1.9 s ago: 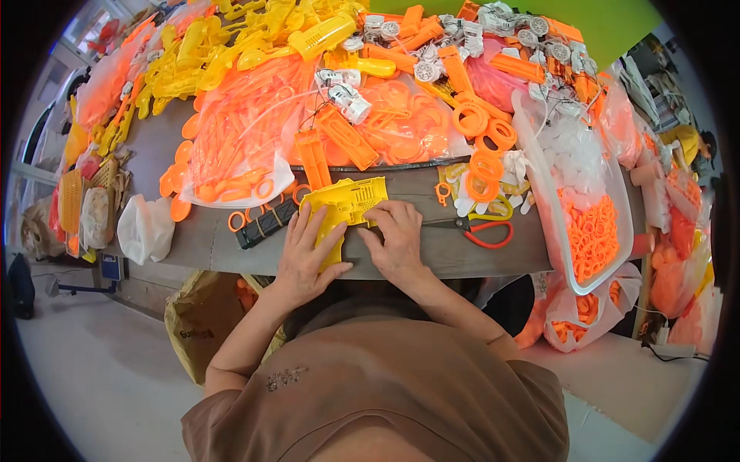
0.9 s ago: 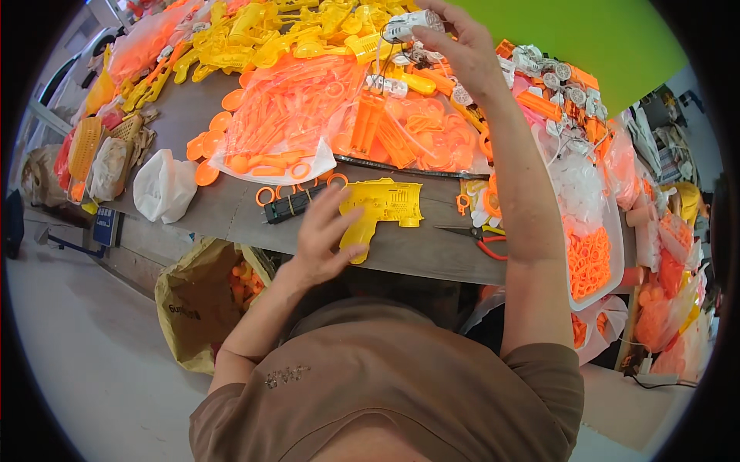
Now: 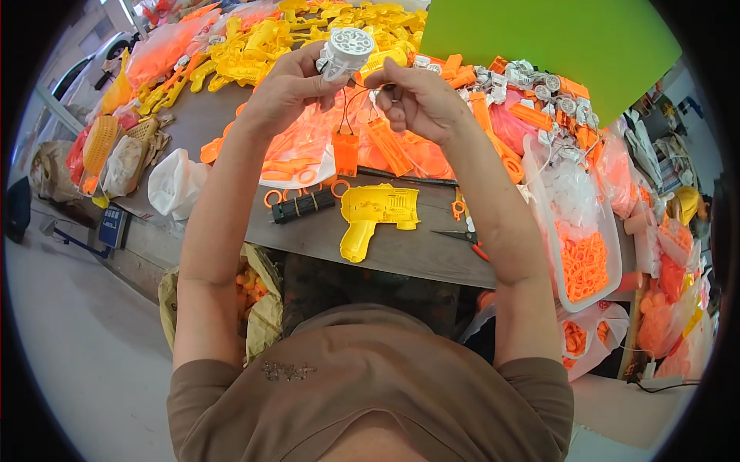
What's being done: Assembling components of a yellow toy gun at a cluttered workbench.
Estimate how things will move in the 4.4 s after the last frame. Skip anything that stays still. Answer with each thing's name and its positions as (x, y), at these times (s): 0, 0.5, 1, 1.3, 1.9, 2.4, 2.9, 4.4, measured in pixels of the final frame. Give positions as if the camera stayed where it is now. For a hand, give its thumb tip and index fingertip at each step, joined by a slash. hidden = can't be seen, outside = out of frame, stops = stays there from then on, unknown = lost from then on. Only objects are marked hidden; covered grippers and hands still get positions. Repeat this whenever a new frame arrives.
yellow toy gun shell half: (375, 209) (375, 209) (375, 209) (375, 209) (375, 209) (382, 236) (382, 235) (368, 236)
white motor mechanism with tube: (345, 53) (319, 35) (346, 93) (360, 126) (384, 183) (391, 187) (391, 186) (398, 199)
orange wired battery holder: (346, 152) (341, 128) (354, 99) (352, 118) (351, 158) stops
left hand: (342, 75)/(348, 63) (328, 46)/(324, 50) (324, 30)/(323, 31) (359, 112)/(356, 86) (382, 199)/(377, 175) (391, 201)/(385, 182) (394, 202)/(387, 180) (393, 211)/(394, 189)
right hand: (384, 63)/(366, 86) (362, 47)/(357, 41) (358, 20)/(351, 15) (390, 117)/(378, 110) (393, 204)/(396, 210) (401, 208)/(408, 215) (397, 209)/(406, 214) (412, 232)/(417, 211)

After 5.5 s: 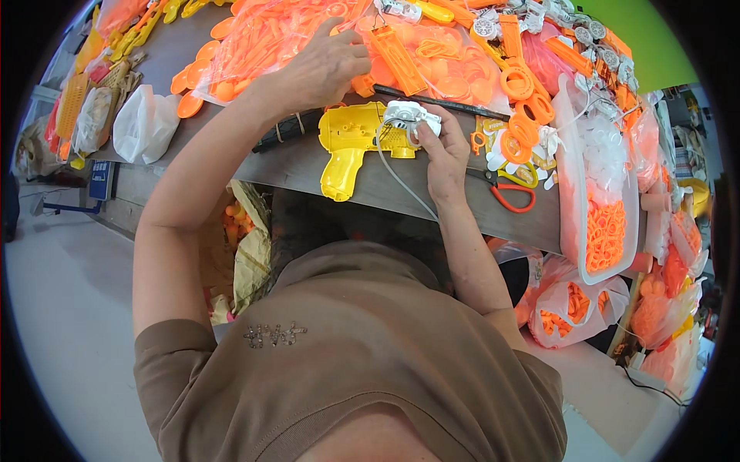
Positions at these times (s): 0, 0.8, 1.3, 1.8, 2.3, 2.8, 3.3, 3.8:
white motor mechanism with tube: (412, 118) (402, 123) (397, 125) stops
orange wired battery holder: (362, 81) (326, 149) (333, 136) (337, 132) (350, 122) (351, 136) (350, 161) (351, 159)
left hand: (346, 80)/(356, 73) (341, 158)/(334, 121) (343, 141)/(340, 123) (347, 134)/(340, 118) (352, 125)/(351, 110) (355, 128)/(348, 109) (357, 129)/(352, 111) (357, 127)/(356, 105)
right hand: (420, 125)/(422, 107) (406, 134)/(417, 113) (401, 136)/(411, 114) stops

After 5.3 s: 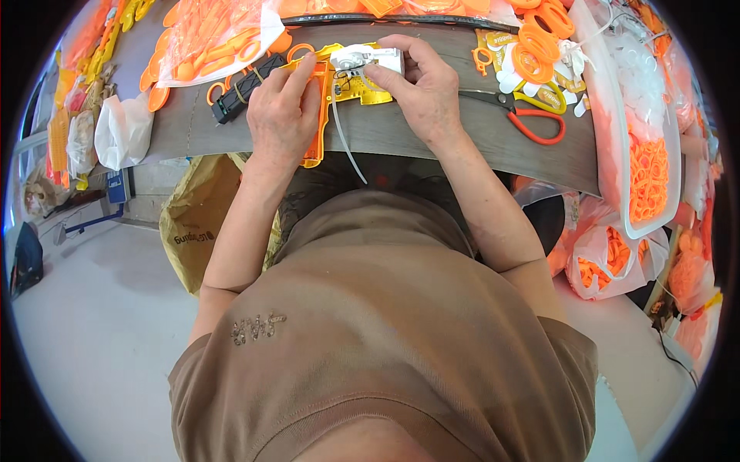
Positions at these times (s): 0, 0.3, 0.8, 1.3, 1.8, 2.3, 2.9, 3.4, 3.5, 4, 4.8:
yellow toy gun shell half: (347, 89) (347, 89) (347, 89) (347, 89) (347, 89) (349, 113) (328, 65) (317, 62) (317, 63) (312, 64) (380, 78)
white motor mechanism with tube: (367, 60) (365, 51) (357, 57) (349, 52) (366, 63) (344, 75) (307, 43) (309, 33) (306, 34) (304, 35) (383, 51)
orange wired battery holder: (317, 121) (315, 110) (300, 161) (300, 161) (300, 161) (300, 161) (280, 127) (288, 122) (288, 122) (286, 121) (324, 138)
left hand: (314, 82)/(313, 59) (310, 80)/(309, 55) (331, 74)/(321, 66) (340, 86)/(335, 85) (332, 81)/(345, 49) (314, 92)/(315, 51) (309, 73)/(296, 32) (299, 69)/(291, 29) (298, 70)/(291, 31) (297, 71)/(291, 32) (361, 72)/(364, 42)
right hand: (373, 71)/(382, 48) (373, 61)/(378, 46) (354, 63)/(362, 44) (348, 58)/(368, 37) (340, 69)/(360, 41) (375, 127)/(360, 56) (335, 76)/(332, 4) (323, 75)/outside (323, 77)/(331, 0) (320, 82)/(321, 1) (389, 94)/(393, 22)

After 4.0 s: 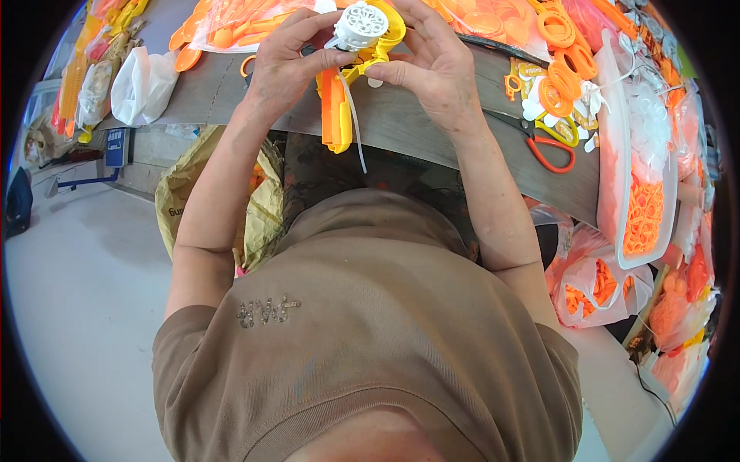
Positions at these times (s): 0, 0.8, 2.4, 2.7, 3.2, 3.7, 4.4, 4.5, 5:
yellow toy gun shell half: (370, 55) (421, 85) (385, 58) stops
white motor mechanism with tube: (358, 28) (428, 59) (429, 47) stops
orange wired battery holder: (331, 104) (357, 130) (374, 71) stops
red and yellow handled scissors: hidden hidden (528, 133) (520, 145) (450, 222) (438, 218) (466, 204) (498, 190) (506, 146)
left hand: (342, 60)/(344, 22) (401, 74)/(411, 47) (402, 181)/(409, 166) (404, 181)/(415, 169) (407, 184)/(422, 165) (409, 185)/(425, 168) (346, 173)/(346, 158) (217, 104)/(215, 99) (116, 91)/(115, 89)
right hand: (371, 74)/(390, 0) (422, 100)/(439, 35) (555, 157)/(546, 133) (554, 162)/(542, 136) (446, 246)/(437, 203) (425, 229)/(422, 210) (451, 227)/(462, 184) (480, 212)/(500, 169) (506, 165)/(508, 127)

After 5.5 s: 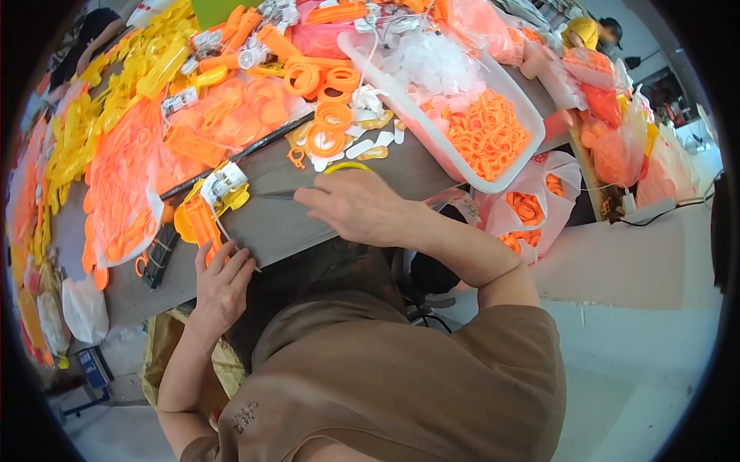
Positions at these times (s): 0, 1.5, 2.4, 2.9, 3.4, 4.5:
clear round plastic cap: hidden (449, 88) (245, 215) (238, 221) (234, 234) (247, 229)
left hand: (242, 275)/(250, 259) (242, 234)/(237, 232) (233, 232)/(228, 230) (230, 232)/(225, 231) (227, 240)/(212, 228) (236, 243)/(219, 229)
right hand: (319, 212)/(306, 199) (439, 98)/(442, 82) (255, 214)/(234, 198) (245, 233)/(227, 204) (243, 247)/(224, 221) (254, 239)/(234, 214)

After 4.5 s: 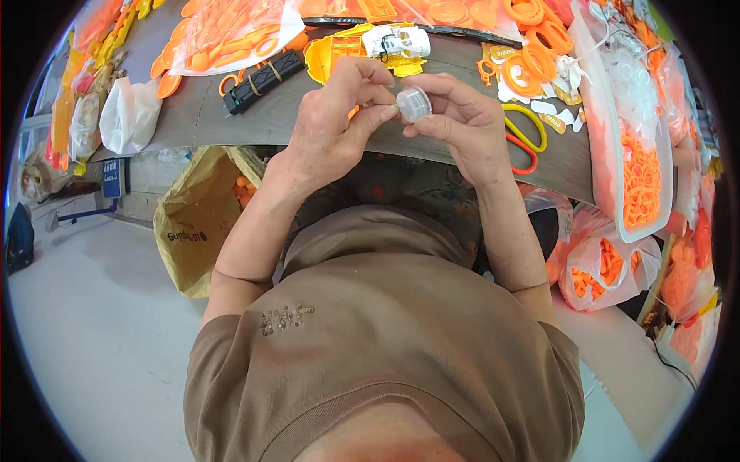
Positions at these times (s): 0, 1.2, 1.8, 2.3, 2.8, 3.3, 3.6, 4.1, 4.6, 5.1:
yellow toy gun shell half: (353, 55) (353, 55) (353, 55) (353, 55) (376, 43) (376, 76) (377, 92) (373, 87) (347, 93) (337, 92)
white motor mechanism with tube: (395, 43) (395, 43) (395, 43) (395, 43) (401, 42) (386, 60) (382, 60) (381, 56) (379, 52) (376, 46)
orange wired battery holder: (346, 53) (346, 53) (346, 53) (346, 53) (358, 119) (332, 144) (323, 149) (319, 146) (310, 137) (302, 123)
clear round plastic cap: (413, 105) (410, 110) (396, 111) (399, 88) (399, 79) (381, 78) (379, 77) (375, 77) (371, 76) (366, 67)
left hand: (387, 113)/(380, 85) (400, 130)/(400, 72) (392, 123)/(404, 84) (399, 106)/(392, 56) (391, 86)/(403, 65) (379, 89)/(391, 72) (380, 92)/(393, 80) (377, 85)/(388, 74) (359, 83)/(379, 64) (357, 74)/(370, 55)
right hand: (416, 122)/(405, 81) (416, 123)/(411, 85) (416, 118)/(413, 114) (423, 80)/(413, 89) (422, 79)/(424, 75) (410, 87)/(406, 75) (403, 96)/(398, 82) (402, 100)/(389, 84) (402, 101)/(387, 76) (389, 101)/(381, 68)

